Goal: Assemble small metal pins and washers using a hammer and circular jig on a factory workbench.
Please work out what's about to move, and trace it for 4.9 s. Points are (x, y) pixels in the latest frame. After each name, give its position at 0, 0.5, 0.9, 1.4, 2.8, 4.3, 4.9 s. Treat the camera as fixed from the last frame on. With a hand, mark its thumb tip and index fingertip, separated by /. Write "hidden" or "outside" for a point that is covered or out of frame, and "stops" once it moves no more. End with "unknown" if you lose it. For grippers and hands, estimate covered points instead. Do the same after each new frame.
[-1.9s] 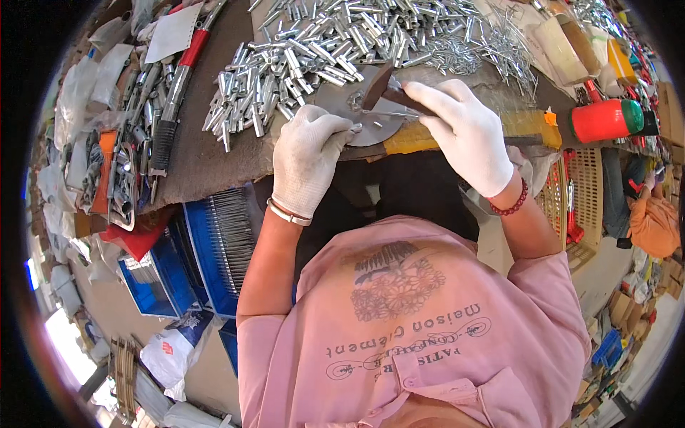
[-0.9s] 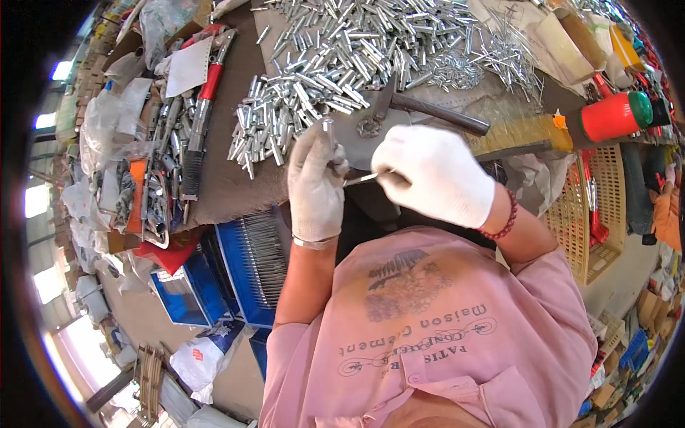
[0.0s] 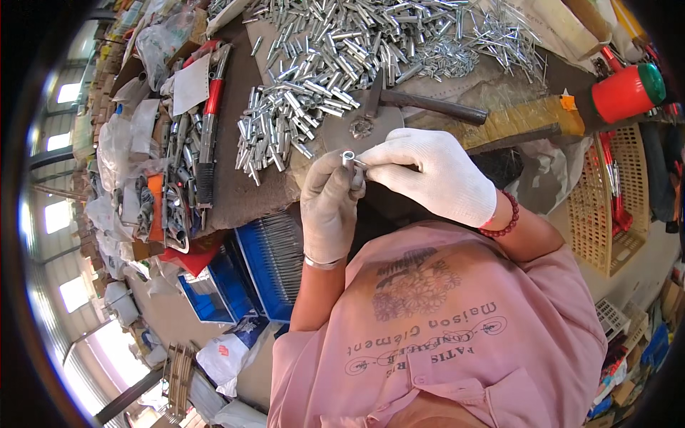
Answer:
hammer with dark handle: (412, 101) (412, 101) (412, 101) (412, 101) (412, 101) (374, 132) (379, 139)
silver metal socket: (349, 158) (350, 169) (346, 172) (342, 176) (354, 174) (356, 149) (356, 150)
thin metal rod: (361, 165) hidden hidden hidden (391, 146) (375, 138) hidden
left hand: (336, 173)/(343, 154) (340, 182)/(347, 169) (338, 187)/(342, 173) (336, 189)/(339, 177) (347, 187)/(343, 172) (352, 156)/(348, 151) (352, 157)/(349, 150)
right hand: (378, 172)/(366, 166) (377, 184)/(366, 177) (375, 188)/(362, 180) (370, 190)/(356, 181) (402, 140)/(391, 136) (417, 148)/(379, 130) (421, 153)/(390, 140)

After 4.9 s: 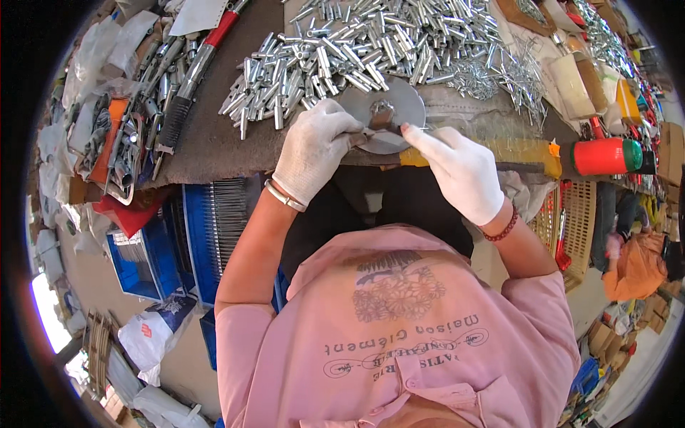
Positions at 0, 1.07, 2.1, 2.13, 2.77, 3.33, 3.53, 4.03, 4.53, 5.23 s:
hammer with dark handle: (396, 127) (427, 108) stops
silver metal socket: (365, 132) (360, 138) (269, 166) (256, 178) hidden hidden hidden hidden hidden hidden
thin metal rod: hidden (384, 157) (302, 203) (289, 209) hidden hidden hidden hidden hidden hidden
left hand: (358, 138)/(358, 129) (353, 141)/(355, 128) (285, 188)/(265, 168) (271, 194)/(252, 177) (217, 287)/(218, 285) (224, 277)/(227, 275) (216, 269)/(217, 269) (238, 145)/(223, 133) (258, 119)/(253, 108) (327, 146)/(334, 131)
right hand: (432, 154)/(409, 132) (404, 170)/(403, 161) (374, 196)/(356, 163) (378, 190)/(359, 156) (402, 147)/(386, 122) (398, 146)/(383, 127) (397, 147)/(382, 128) (396, 148)/(381, 128) (396, 147)/(380, 129) (448, 139)/(450, 128)

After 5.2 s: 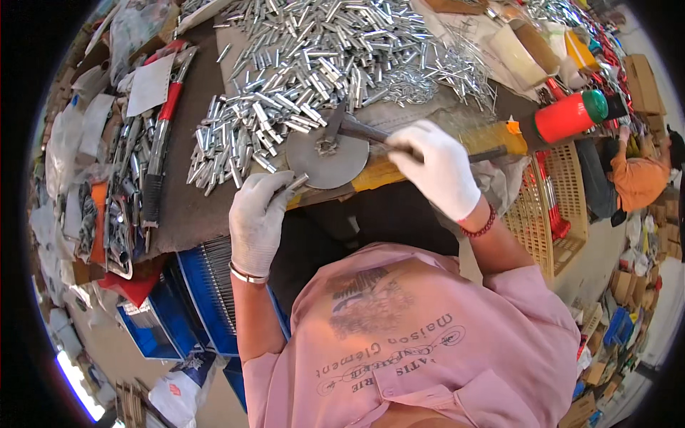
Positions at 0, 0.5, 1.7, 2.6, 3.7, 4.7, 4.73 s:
silver metal socket: (296, 183) (315, 178) (317, 177) (318, 175) stops
left hand: (286, 193)/(288, 179) (309, 186)/(309, 175) (313, 183)/(308, 175) (315, 178)/(312, 171) stops
right hand: (396, 155)/(396, 144) (388, 100)/(381, 91) (432, 75)/(431, 75) (366, 161)/(365, 161) (418, 111)/(417, 106) (389, 121)/(392, 111) (379, 131)/(383, 121)

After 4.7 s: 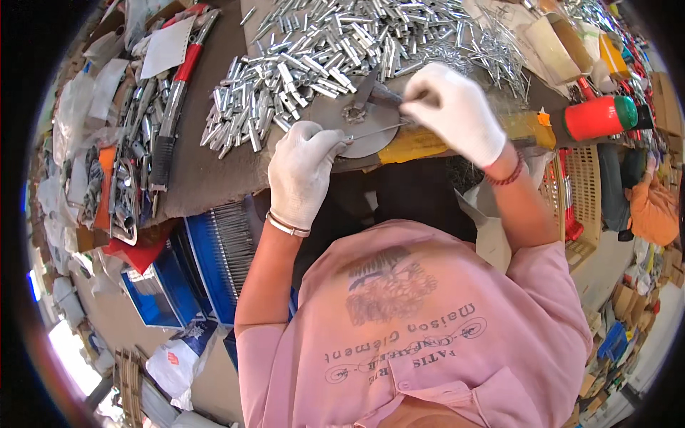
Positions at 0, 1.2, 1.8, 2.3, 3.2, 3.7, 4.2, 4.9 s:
hammer with dark handle: (394, 101) (383, 95) (372, 134) (366, 142) (388, 127) (409, 117) (383, 102) (399, 103)
thin metal rod: (378, 131) (377, 132) (395, 129) (386, 131) (380, 142) (381, 136) (377, 136) (364, 182)
left hand: (339, 146)/(338, 140) (339, 145)/(339, 137) (337, 146)/(338, 136) (339, 148)/(338, 138) (340, 150)/(338, 142) (339, 151)/(337, 143) (339, 151)/(337, 141) (339, 170)/(322, 142)
right hand: (411, 102)/(415, 93) (402, 118)/(390, 97) (409, 152)/(384, 132) (405, 154)/(379, 140) (414, 148)/(395, 117) (426, 147)/(407, 112) (403, 122)/(390, 101) (370, 200)/(364, 193)

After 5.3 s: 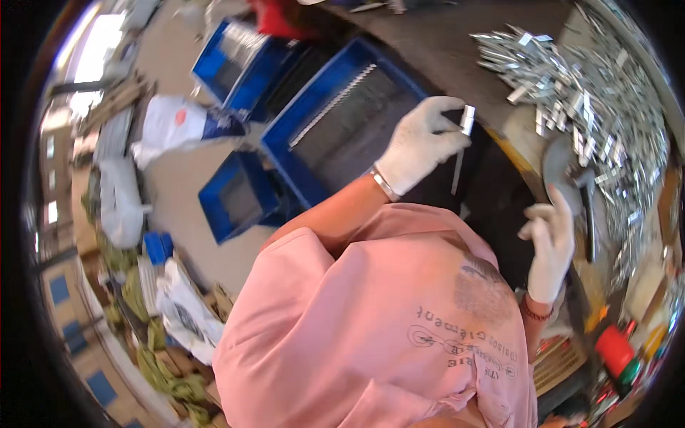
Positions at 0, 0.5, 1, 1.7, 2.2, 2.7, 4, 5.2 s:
silver metal socket: hidden hidden hidden (541, 127) (518, 111) (542, 171) (547, 178) (544, 169)
left hand: (461, 143)/(455, 112) (278, 143)/(275, 141) (269, 139)/(271, 140) (535, 124)/(542, 119) (508, 111)/(517, 102) (529, 163)/(544, 154) (541, 172)/(545, 168) (534, 163)/(545, 167)
right hand: (538, 222)/(549, 187) (558, 215)/(562, 190) (556, 214)/(560, 190) (543, 234)/(540, 220) (616, 260)/(618, 259) (616, 253)/(619, 249) (565, 212)/(566, 210) (599, 212)/(601, 212)

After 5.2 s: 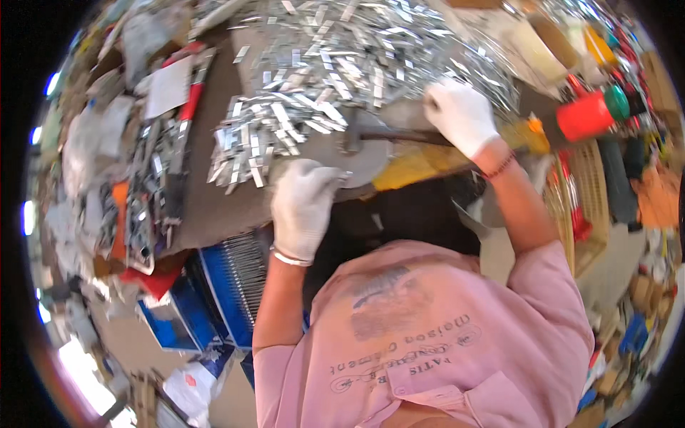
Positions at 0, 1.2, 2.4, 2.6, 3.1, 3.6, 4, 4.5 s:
hammer with dark handle: (391, 134) (391, 134) (391, 134) (391, 134) (391, 134) (376, 135) (389, 138) (370, 184)
left hand: (336, 183)/(342, 176) (356, 177)/(351, 174) (354, 179)/(353, 172) stops
right hand: (435, 107)/(437, 104) (372, 168)/(371, 166) (373, 171)/(371, 167) (369, 174)/(366, 169) (371, 173)/(368, 169) (401, 152)/(392, 135) (411, 147)/(401, 125) (417, 182)/(393, 167)

